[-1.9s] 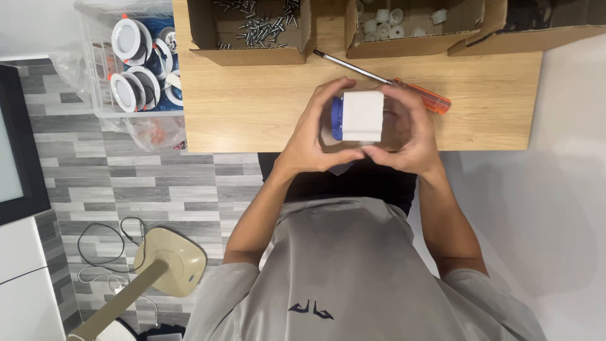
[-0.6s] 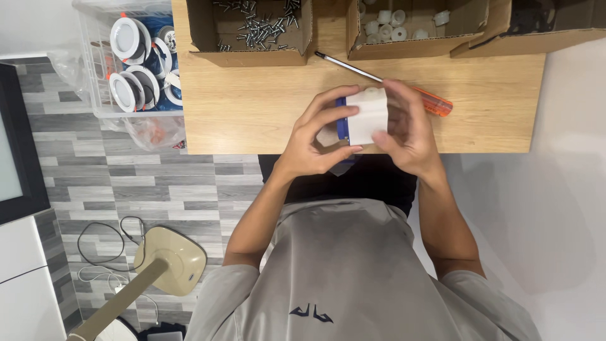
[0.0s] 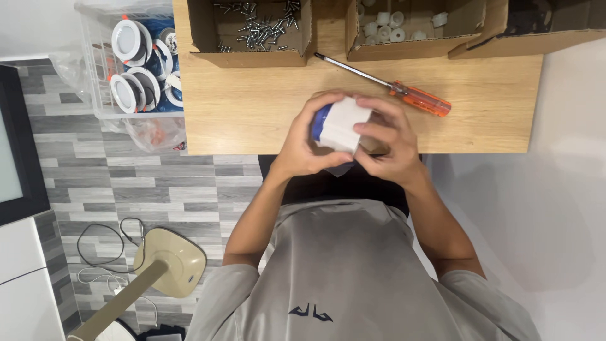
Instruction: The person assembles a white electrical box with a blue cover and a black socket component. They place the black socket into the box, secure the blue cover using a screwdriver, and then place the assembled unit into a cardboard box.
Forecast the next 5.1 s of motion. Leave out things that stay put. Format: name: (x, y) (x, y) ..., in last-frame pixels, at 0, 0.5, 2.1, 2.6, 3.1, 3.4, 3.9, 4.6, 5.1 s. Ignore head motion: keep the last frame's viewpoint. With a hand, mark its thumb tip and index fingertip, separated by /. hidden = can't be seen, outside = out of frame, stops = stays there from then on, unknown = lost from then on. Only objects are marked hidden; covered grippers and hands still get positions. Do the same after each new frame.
assembled white box with blue cover: (341, 125) (146, 105) hidden hidden hidden hidden hidden hidden hidden
blue cover with black socket: hidden hidden hidden hidden hidden (340, 99) (361, 129) stops
left hand: (356, 161)/(342, 93) (158, 113)/(115, 58) unknown
right hand: (347, 140)/(354, 126) (371, 124)/(387, 100) (365, 128)/(364, 118) (363, 129)/(362, 119) (376, 129)/(376, 120) (486, 61)/(500, 49) (510, 8)/outside (526, 6)/(542, 10) outside

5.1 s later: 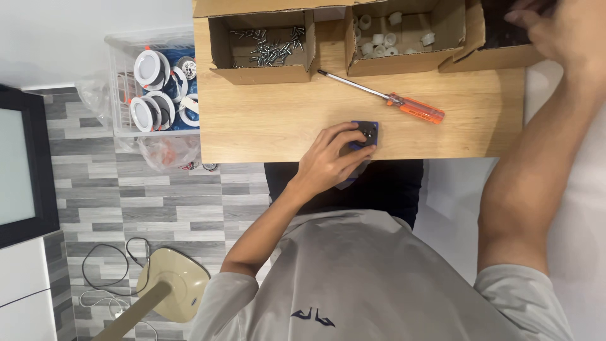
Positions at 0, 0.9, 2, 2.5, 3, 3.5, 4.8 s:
black square gasket: hidden (398, 144) (370, 126) (368, 127) stops
left hand: (367, 152)/(371, 147) (353, 149)/(358, 142) (357, 132)/(362, 131) (357, 132)/(364, 130) (356, 133)/(363, 131) (355, 134)/(364, 132) (358, 140)/(363, 135)
right hand: (510, 10)/(521, 14) (412, 141)/(419, 137) (380, 141)/(385, 133) (382, 133)/(379, 130) (381, 132)/(378, 129) (380, 134)/(378, 132) (376, 137)/(376, 134)

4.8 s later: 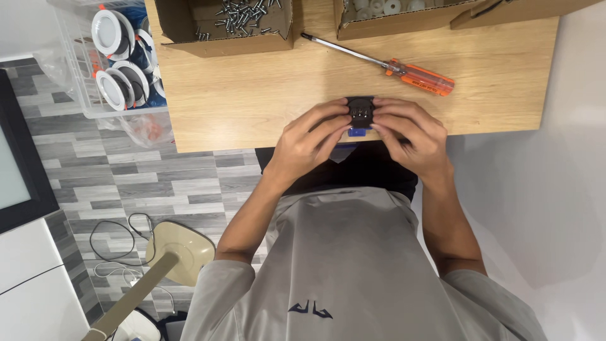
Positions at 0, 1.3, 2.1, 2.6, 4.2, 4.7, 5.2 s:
blue cover with black socket: (360, 114) (359, 116) (358, 116) (360, 119) (351, 116) (349, 106) (335, 110)
black square gasket: (360, 112) (359, 116) (358, 116) (360, 120) (351, 117) (350, 106) (335, 109)
left hand: (350, 124)/(355, 118) (347, 128)/(350, 128) (362, 136)/(348, 129) (364, 137)/(350, 127) (365, 133)/(357, 90) (357, 127)/(353, 79) (347, 137)/(319, 94)
right hand: (371, 119)/(370, 115) (373, 124)/(370, 125) (377, 122)/(373, 116) (374, 105)/(366, 100) outside unknown

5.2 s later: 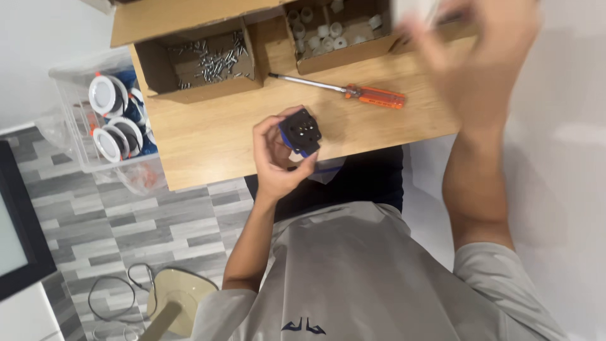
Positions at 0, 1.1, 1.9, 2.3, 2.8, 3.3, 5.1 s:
blue cover with black socket: (300, 133) (288, 136) (324, 143) (325, 144) (325, 144) (325, 145) (316, 135)
white electrical box housing: hidden (328, 137) (325, 144) (326, 145) (326, 145) (326, 146) (316, 136)
left hand: (316, 154)/(284, 121) (295, 155)/(270, 123) (326, 161)/(326, 131) (327, 160)/(327, 135) (328, 161)/(327, 134) (330, 162)/(329, 136) (329, 166)/(312, 129)

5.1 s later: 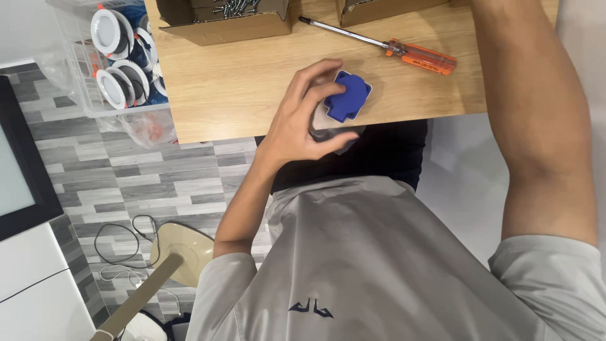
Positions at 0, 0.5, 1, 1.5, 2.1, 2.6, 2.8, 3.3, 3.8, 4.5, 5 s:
blue cover with black socket: (347, 97) (342, 98) (338, 100) (333, 107) (334, 105) (339, 112) (342, 115) (344, 122) (340, 120) (345, 98) (342, 94)
white electrical box housing: (347, 98) (342, 97) (337, 100) (333, 106) (335, 102) (340, 103) (344, 103) (346, 104) (342, 101) (345, 96) (342, 94)
small white threaded cap: hidden hidden hidden (383, 102) (362, 113) (366, 112) (370, 111) (374, 114) (369, 110) hidden hidden
left hand: (357, 134)/(344, 89) (353, 123)/(343, 93) (342, 126)/(341, 97) (347, 128)/(333, 100) (353, 126)/(329, 97) (359, 130)/(335, 105) (360, 132)/(336, 110) (359, 137)/(338, 122) (358, 133)/(334, 119) (361, 113)/(340, 96) (361, 112)/(339, 88)

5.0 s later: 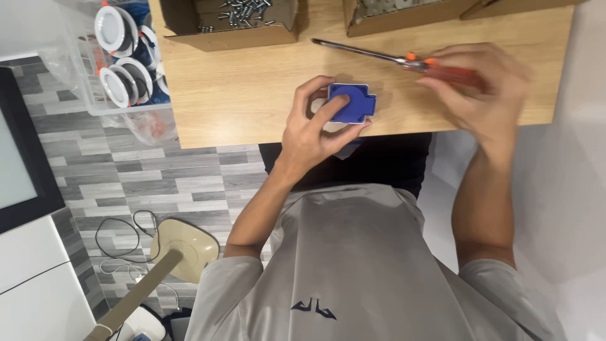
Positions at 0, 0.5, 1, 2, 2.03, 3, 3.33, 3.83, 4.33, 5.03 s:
orange-handled screwdriver: (402, 62) outside outside outside outside (464, 84) (467, 92) (467, 96) (486, 55) (416, 56)
small metal screw: hidden hidden hidden hidden hidden (311, 85) (317, 87) (325, 92) (371, 76) (367, 92)
left hand: (368, 121)/(347, 98) (368, 120)/(347, 95) (369, 121)/(348, 95) (369, 123)/(349, 96) (369, 124)/(349, 96) (317, 88)/(312, 78) (321, 91)/(316, 82) (329, 95)/(327, 83) (366, 119)/(350, 74) (370, 130)/(356, 76)
right hand: (416, 75)/(437, 61) (431, 26)/outside outside unknown

